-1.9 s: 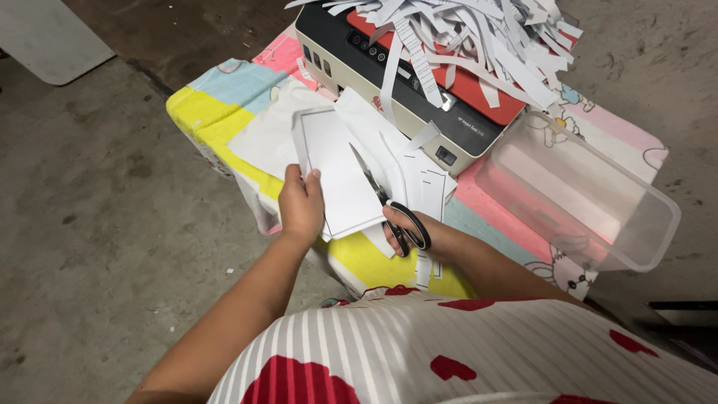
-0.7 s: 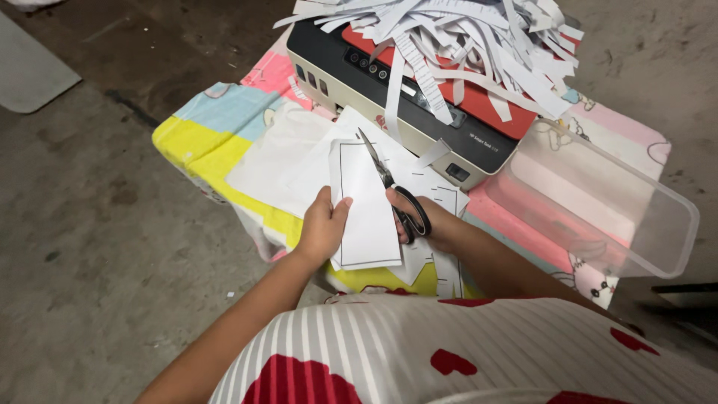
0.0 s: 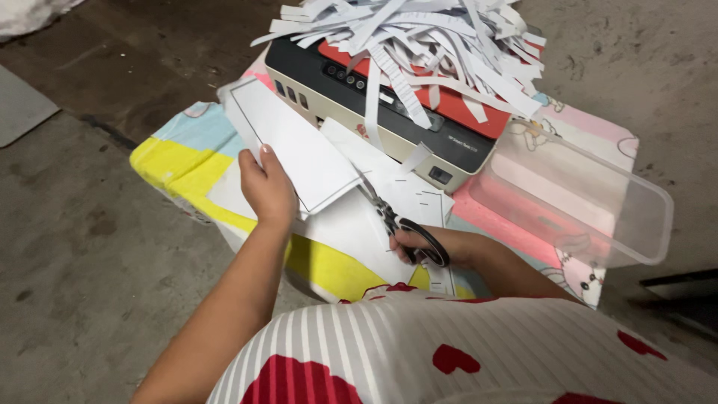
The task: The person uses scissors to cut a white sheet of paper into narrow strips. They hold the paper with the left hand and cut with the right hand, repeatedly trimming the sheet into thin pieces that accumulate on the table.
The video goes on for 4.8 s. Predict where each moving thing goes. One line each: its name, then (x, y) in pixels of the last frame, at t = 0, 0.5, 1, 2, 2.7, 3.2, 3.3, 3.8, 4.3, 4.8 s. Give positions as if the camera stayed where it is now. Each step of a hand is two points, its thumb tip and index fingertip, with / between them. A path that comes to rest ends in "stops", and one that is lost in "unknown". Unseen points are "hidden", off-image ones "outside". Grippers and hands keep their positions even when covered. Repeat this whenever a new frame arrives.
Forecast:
black-handled scissors: (385, 211) (402, 224) (428, 233) (474, 245) (470, 233) (464, 231) (464, 232) (445, 250) (444, 257) (454, 250)
white paper with printed black border: (292, 146) (322, 158) (356, 164) (434, 203) (444, 235) (437, 256) (430, 255) (381, 178) (397, 187) (408, 191)
left hand: (265, 148)/(266, 161) (298, 156)/(294, 168) (335, 164)/(333, 173) (418, 195)/(410, 206) (431, 222)/(422, 234) (427, 239)/(422, 243) (417, 242)/(409, 249) (360, 176)/(356, 179) (376, 181)/(371, 181) (388, 191)/(385, 202)
right hand: (396, 234)/(395, 252) (406, 255)/(416, 271) (431, 258)/(449, 282) (474, 266)/(481, 294) (469, 247)/(468, 280) (466, 244)/(461, 276) (465, 246)/(464, 276) (455, 275)/(452, 295) (450, 286)/(456, 303) (459, 264)/(459, 293)

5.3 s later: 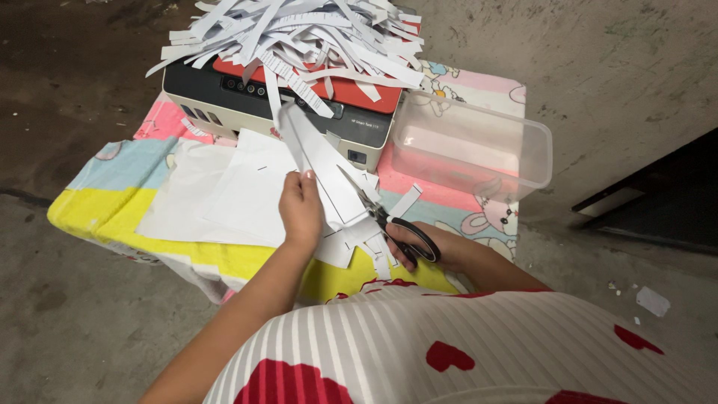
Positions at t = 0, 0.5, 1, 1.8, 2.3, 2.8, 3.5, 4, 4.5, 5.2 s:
black-handled scissors: (378, 213) (379, 211) (378, 203) (376, 199) (376, 199) (372, 208) (366, 203) stops
white paper with printed black border: (325, 174) (343, 182) (353, 193) (357, 216) (337, 220) (287, 157) (293, 155) (312, 167) (336, 195) (356, 222)
left hand: (308, 173)/(310, 189) (327, 182)/(327, 199) (345, 193)/(342, 208) (356, 214)/(341, 228) (327, 202)/(319, 219) (282, 166)/(280, 179) (294, 171)/(291, 171) (312, 180)/(303, 177) (334, 201)/(323, 200) (351, 220)/(344, 216)
right hand: (389, 225)/(397, 251) (388, 220)/(392, 247) (385, 212)/(390, 240) (381, 204)/(384, 232) (382, 212)/(394, 238) (384, 220)/(385, 247) (373, 219)/(391, 240) (370, 218)/(388, 241) (374, 222)/(393, 244) (370, 215)/(382, 239)

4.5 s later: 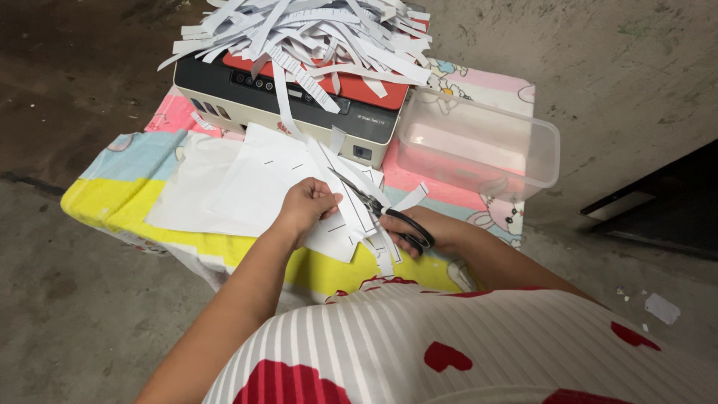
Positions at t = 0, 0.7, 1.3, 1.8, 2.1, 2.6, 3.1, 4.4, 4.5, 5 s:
black-handled scissors: (374, 204) (372, 201) (435, 196) (444, 189) (482, 204) (455, 194) (462, 204) (384, 214) (394, 211) (388, 206)
white paper with printed black border: (342, 191) (361, 219) (347, 198) hidden hidden hidden hidden hidden hidden hidden
plain white paper sheet: (273, 183) (273, 183) (273, 183) (273, 183) (273, 183) (273, 183) (273, 183) (317, 209) (317, 208) (238, 167)
small bunch of cut paper strips: (370, 215) (370, 215) (370, 215) (370, 215) (388, 193) (409, 186) (396, 201) stops
left hand: (340, 197)/(329, 196) (357, 216)/(349, 212) (322, 194)/(299, 184) (349, 192)/(316, 172) (356, 184)/(336, 180) (385, 194)/(368, 174) (304, 191)/(287, 172) (265, 218)/(252, 204) (266, 221)/(254, 211) (167, 186)/(166, 180)
right hand: (379, 217)/(398, 240) (376, 211)/(387, 235) (433, 219)/(455, 225) (437, 207)/(446, 195) (429, 201)/(445, 181) (459, 222)/(470, 203) (467, 226)/(488, 204) (386, 223)/(401, 219) (397, 221)/(412, 219) (401, 233)/(414, 216)

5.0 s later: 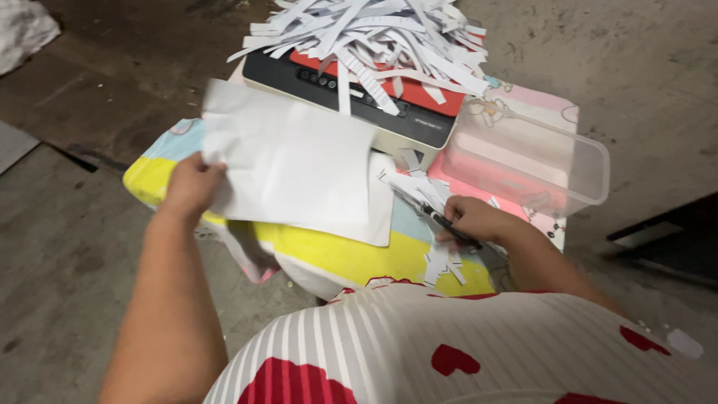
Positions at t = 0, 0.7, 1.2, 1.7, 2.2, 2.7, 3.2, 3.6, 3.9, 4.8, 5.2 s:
black-handled scissors: (430, 211) (412, 203) (417, 200) (422, 200) (426, 204) (428, 209) (429, 201) (433, 204) (433, 202) (437, 208) (442, 201)
plain white paper sheet: (292, 157) (295, 141) (309, 149) (321, 161) (323, 149) (323, 153) (336, 157) (335, 162) (342, 167) (350, 181) (360, 185)
left hand: (224, 167)/(222, 162) (240, 175)/(239, 166) (255, 190)/(247, 174) (272, 181)/(260, 166) (272, 177)/(260, 163) (271, 177)/(257, 164) (281, 180)/(271, 167) (278, 181)/(269, 167) (289, 183)/(281, 167) (295, 197)/(292, 186) (305, 198)/(301, 189)
right hand: (440, 239)/(454, 223) (425, 219)/(426, 225) (419, 213)/(428, 221) (420, 216)/(430, 224) (436, 212)/(433, 234) (440, 215)/(435, 237) (443, 208)/(434, 229) (448, 210)/(438, 231) (445, 206)/(438, 228) (440, 218)/(442, 238) (448, 206)/(439, 230)

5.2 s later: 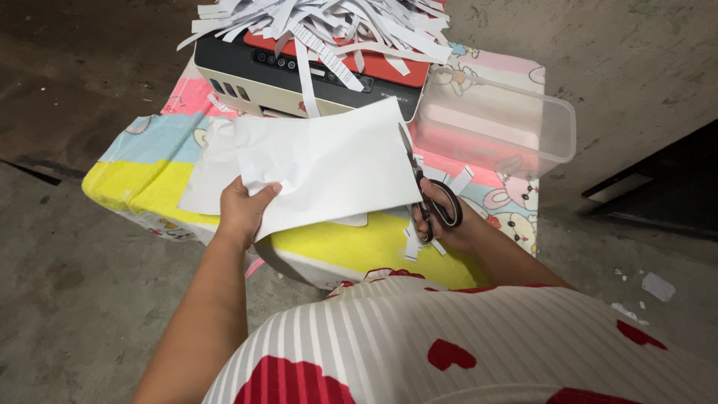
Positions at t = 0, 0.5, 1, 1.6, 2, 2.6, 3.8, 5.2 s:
black-handled scissors: (418, 176) (421, 176) (427, 174) (431, 181) (414, 184) (389, 182) (388, 182) (393, 175)
plain white paper sheet: (329, 167) (334, 172) (343, 183) (345, 190) (275, 137) (281, 143) (289, 159) (305, 171)
left hand: (279, 188)/(274, 178) (285, 191)/(281, 182) (292, 197)/(290, 189) (293, 198)/(290, 190) (238, 173)/(230, 164) (242, 170)/(235, 162) (253, 189)/(238, 173) (264, 197)/(251, 180)
right hand: (425, 181)/(419, 206) (421, 181)/(413, 199) (426, 173)/(407, 182) (427, 183)/(422, 201) (429, 193)/(418, 210) (403, 188)/(403, 213) (397, 185)/(398, 206) (390, 181)/(397, 198)

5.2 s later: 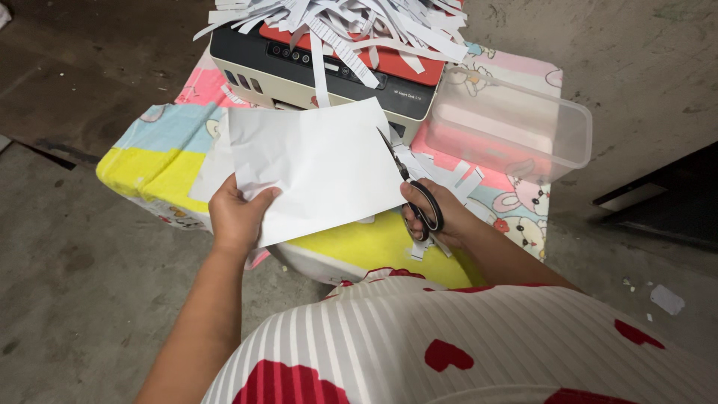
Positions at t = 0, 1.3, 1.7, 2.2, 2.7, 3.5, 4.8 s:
plain white paper sheet: (317, 168) (336, 188) (261, 134) (289, 139) (287, 140) (305, 152) (332, 171)
left hand: (276, 192)/(264, 175) (293, 202)/(284, 182) (232, 168)/(209, 151) (254, 167)/(237, 152) (257, 171)/(239, 156) (272, 178)/(257, 164) (293, 190)/(283, 173)
right hand: (401, 181)/(408, 198) (419, 182)/(422, 203) (416, 195)/(409, 220) (407, 190)/(406, 219) (402, 198)/(412, 225) (405, 191)/(412, 219) (407, 180)/(403, 207)

